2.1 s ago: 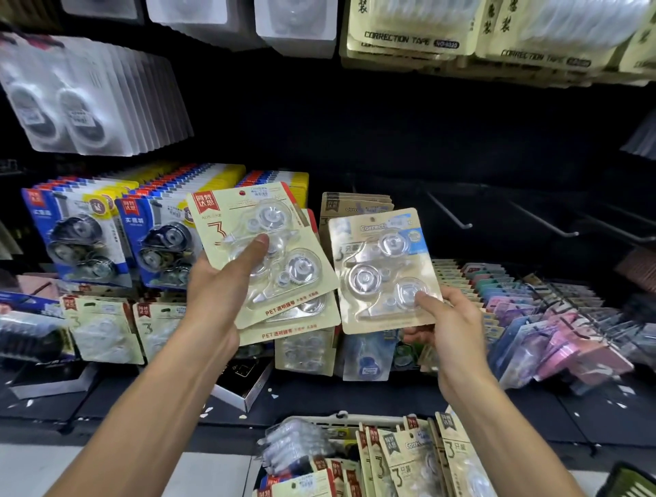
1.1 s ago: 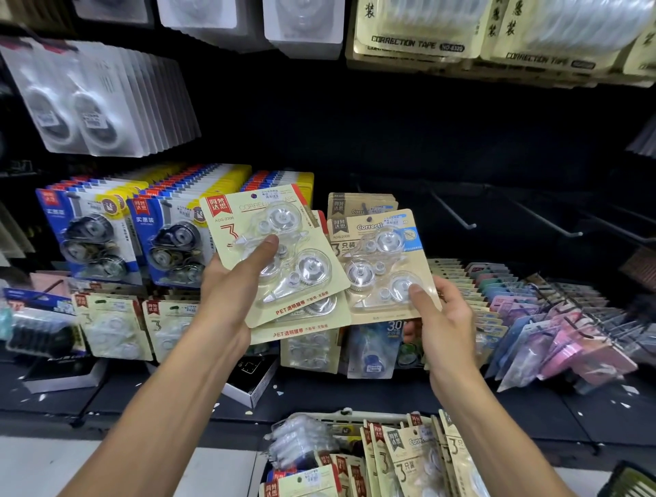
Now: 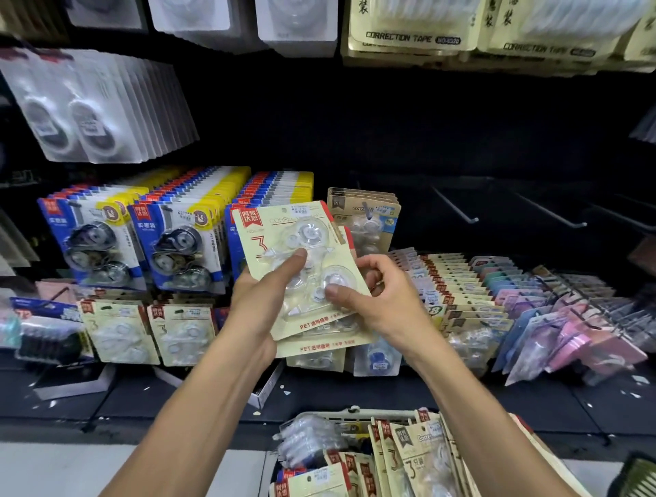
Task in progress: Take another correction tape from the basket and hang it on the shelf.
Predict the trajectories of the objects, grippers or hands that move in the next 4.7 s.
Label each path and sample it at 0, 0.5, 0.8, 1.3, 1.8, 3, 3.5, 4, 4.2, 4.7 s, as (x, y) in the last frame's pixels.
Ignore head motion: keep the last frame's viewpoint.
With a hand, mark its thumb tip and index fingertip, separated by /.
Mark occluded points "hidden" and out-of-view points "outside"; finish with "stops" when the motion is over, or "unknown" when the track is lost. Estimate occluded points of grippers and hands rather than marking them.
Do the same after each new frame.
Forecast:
cream correction tape pack with red label: (297, 268) (372, 245) (386, 260) (384, 261) (381, 266) hidden hidden hidden hidden hidden
cream correction tape pack with red label: (320, 336) (323, 300) (274, 269) (282, 270) (276, 269) (365, 252) (383, 260) (375, 263) (375, 269) (381, 266)
cream correction tape pack with red label: hidden hidden hidden hidden hidden (301, 283) (277, 267) (271, 263) stops
left hand: (309, 254)/(296, 248) (315, 279)/(306, 266) (271, 249)/(253, 235) (275, 250)/(258, 235) (269, 249)/(254, 234) (275, 249)/(281, 244) (240, 243)/(248, 235) (232, 240)/(237, 229) stops
right hand: (331, 282)/(348, 267) (401, 269)/(399, 272) (418, 275)/(425, 270) (418, 270)/(439, 268) (411, 272)/(415, 277) (389, 267)/(400, 268) (417, 271)/(425, 264) (405, 273)/(403, 270) (410, 272)/(405, 269) (421, 272)/(415, 270)

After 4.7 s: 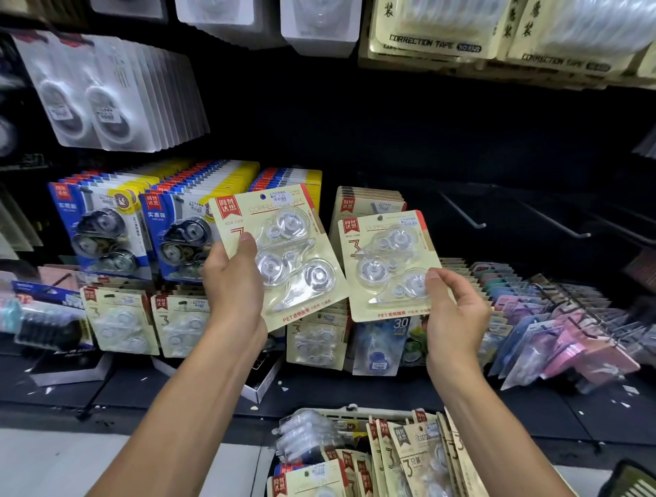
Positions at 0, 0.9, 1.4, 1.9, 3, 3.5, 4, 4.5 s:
cream correction tape pack with red label: (391, 265) (383, 235) hidden hidden hidden hidden hidden hidden
cream correction tape pack with red label: (280, 256) (319, 269) (381, 262) (389, 267) (366, 235) stops
tan correction tape pack: hidden hidden hidden hidden hidden (500, 478) (466, 462) (463, 476)
left hand: (248, 234)/(252, 223) (289, 245)/(296, 239) (324, 254)/(303, 239) (339, 267)/(295, 225) (409, 434)/(391, 391) (478, 485)/(440, 441) (474, 467)/(433, 434) (472, 478)/(423, 438)
right hand: (430, 273)/(424, 272) (374, 256)/(369, 250) (407, 289)/(404, 283) (416, 284)/(429, 274) (462, 401)/(464, 384) (506, 458)/(528, 465) (476, 459)/(485, 463) (468, 446)/(478, 439)

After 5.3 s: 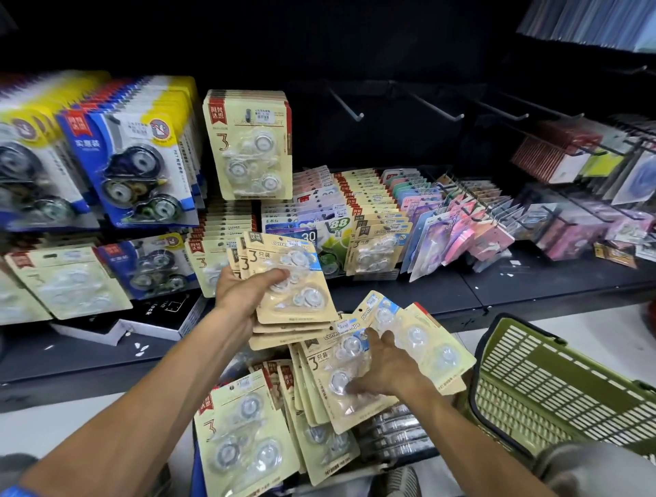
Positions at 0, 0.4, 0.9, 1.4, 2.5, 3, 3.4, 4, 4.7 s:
tan correction tape pack: (346, 371) (338, 340) (295, 178) (252, 174) (254, 166) (252, 142) (243, 127) hidden hidden
tan correction tape pack: (289, 279) (275, 245) (139, 174) (94, 165) (131, 162) (155, 173) (166, 151) (267, 164) (251, 163)
tan correction tape pack: hidden hidden hidden hidden hidden hidden (163, 220) (114, 150) (115, 149)
tan correction tape pack: hidden hidden hidden hidden hidden hidden (169, 246) (123, 240) (134, 242)
left hand: (289, 274)/(257, 264) (273, 243)/(241, 222) (152, 175)/(105, 140) (95, 164)/(53, 121) (132, 167)/(96, 128) (156, 172)/(121, 140) (137, 126)/(127, 128) (111, 124)/(97, 115) (103, 122)/(89, 115)
right hand: (345, 387)/(369, 328) (346, 326)/(361, 325) (325, 177)/(324, 173) (285, 174)/(286, 174) (278, 160)/(283, 149) (250, 165)/(267, 147) (211, 173)/(227, 166) (298, 173)/(307, 154) (286, 172)/(286, 173)

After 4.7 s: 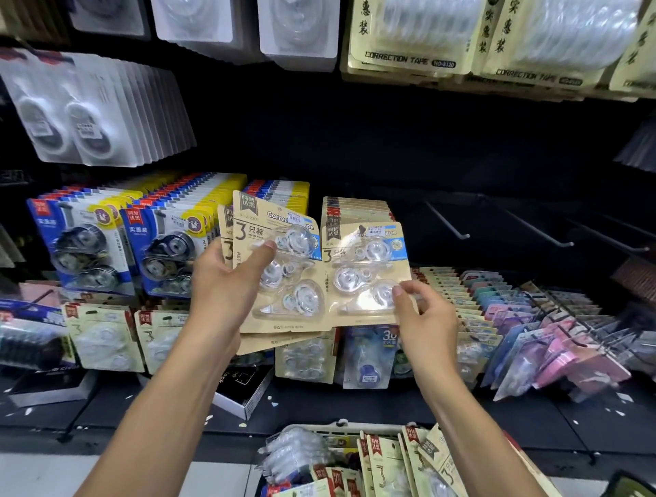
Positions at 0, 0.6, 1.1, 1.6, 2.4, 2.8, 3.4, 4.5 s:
tan correction tape pack: (367, 274) (363, 258) hidden hidden hidden hidden hidden hidden
tan correction tape pack: (280, 264) (295, 273) (368, 270) (371, 284) (355, 251) (363, 244) hidden hidden
tan correction tape pack: (269, 340) (279, 350) (280, 288) (274, 281) (267, 286) (309, 282) (374, 277) (355, 254)
left hand: (270, 238)/(261, 232) (288, 251)/(278, 242) (239, 243)/(252, 235) (236, 240)/(247, 229) (232, 245)/(247, 237) (272, 250)/(281, 241) (330, 313)/(283, 250) (330, 379)/(313, 338)
right hand: (398, 285)/(396, 284) (333, 296)/(332, 295) (384, 290)/(389, 284) (395, 292)/(403, 276) (362, 297)/(374, 263) (329, 309)/(327, 291) (392, 289)/(400, 281) (370, 391)/(373, 376)

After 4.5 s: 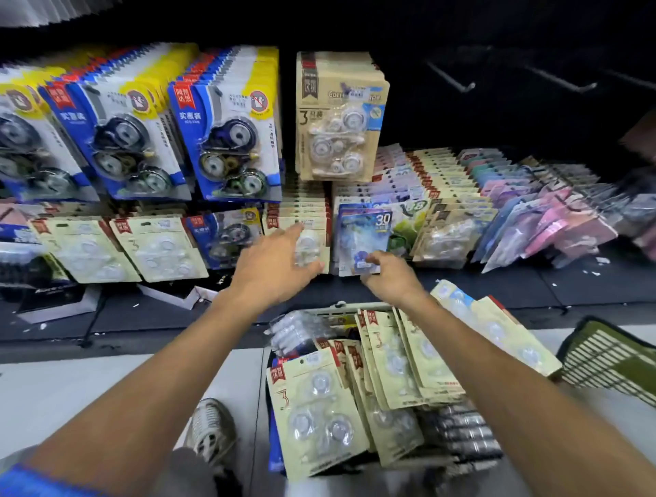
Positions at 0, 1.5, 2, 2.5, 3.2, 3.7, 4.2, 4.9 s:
tan correction tape pack: (461, 313) (542, 257) (554, 226) (547, 269) (538, 237) (542, 218) (623, 151) hidden
cream correction tape pack with red label: (516, 341) (558, 309) (473, 295) hidden hidden hidden hidden hidden
cream correction tape pack with red label: hidden (497, 345) (497, 345) (497, 345) (444, 334) (492, 274) (477, 211) (384, 159)
cream correction tape pack with red label: hidden hidden hidden hidden (455, 383) (489, 328) (444, 276) (252, 175)
left hand: (324, 261)/(304, 226) (433, 313)/(423, 296) (449, 274)/(430, 257) (466, 287)/(427, 255) (396, 270)/(367, 248) (389, 257)/(363, 241) (429, 250)/(406, 240) (259, 184)/(247, 156)
right hand: (366, 272)/(368, 260) (521, 280)/(537, 264) (482, 250)/(467, 245) (474, 306)/(457, 258) (435, 341)/(451, 346) (486, 278)/(495, 277) (471, 223)/(471, 226) (414, 167)/(429, 158)

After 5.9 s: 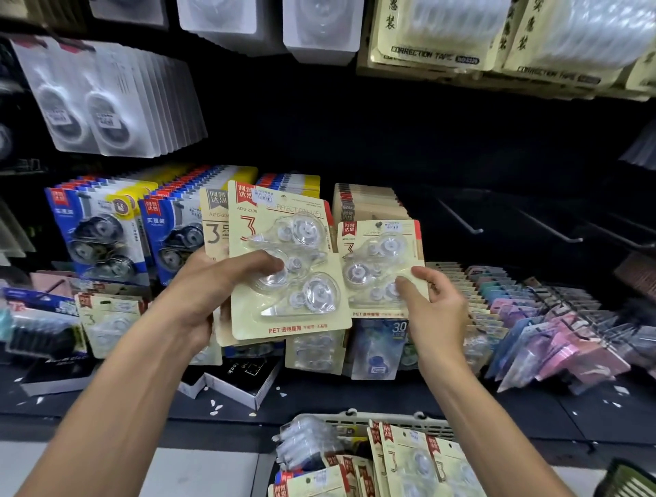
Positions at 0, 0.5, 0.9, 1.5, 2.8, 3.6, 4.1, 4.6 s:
tan correction tape pack: (215, 236) (245, 247) (274, 250) (280, 264) (300, 269) (346, 270) (395, 268) (391, 274)
cream correction tape pack with red label: hidden hidden hidden hidden hidden (311, 312) (287, 265) (290, 265)
cream correction tape pack with red label: (382, 268) (376, 250) (387, 236) hidden hidden hidden hidden hidden
cream correction tape pack with red label: (288, 261) (306, 275) (341, 271) (409, 270) (394, 247) (394, 247) hidden hidden
left hand: (280, 265)/(274, 243) (303, 283)/(297, 260) (331, 258)/(322, 251) (288, 244)/(273, 234) (305, 251)/(289, 237) (334, 256)/(316, 248) (289, 245)/(272, 233) (293, 243)/(276, 231)
right hand: (403, 276)/(410, 267) (381, 290)/(389, 266) (363, 294)/(369, 265) (417, 283)/(428, 268) (398, 293)/(405, 283) (380, 296)/(383, 297) (421, 295)/(430, 292) (411, 295)/(424, 292)

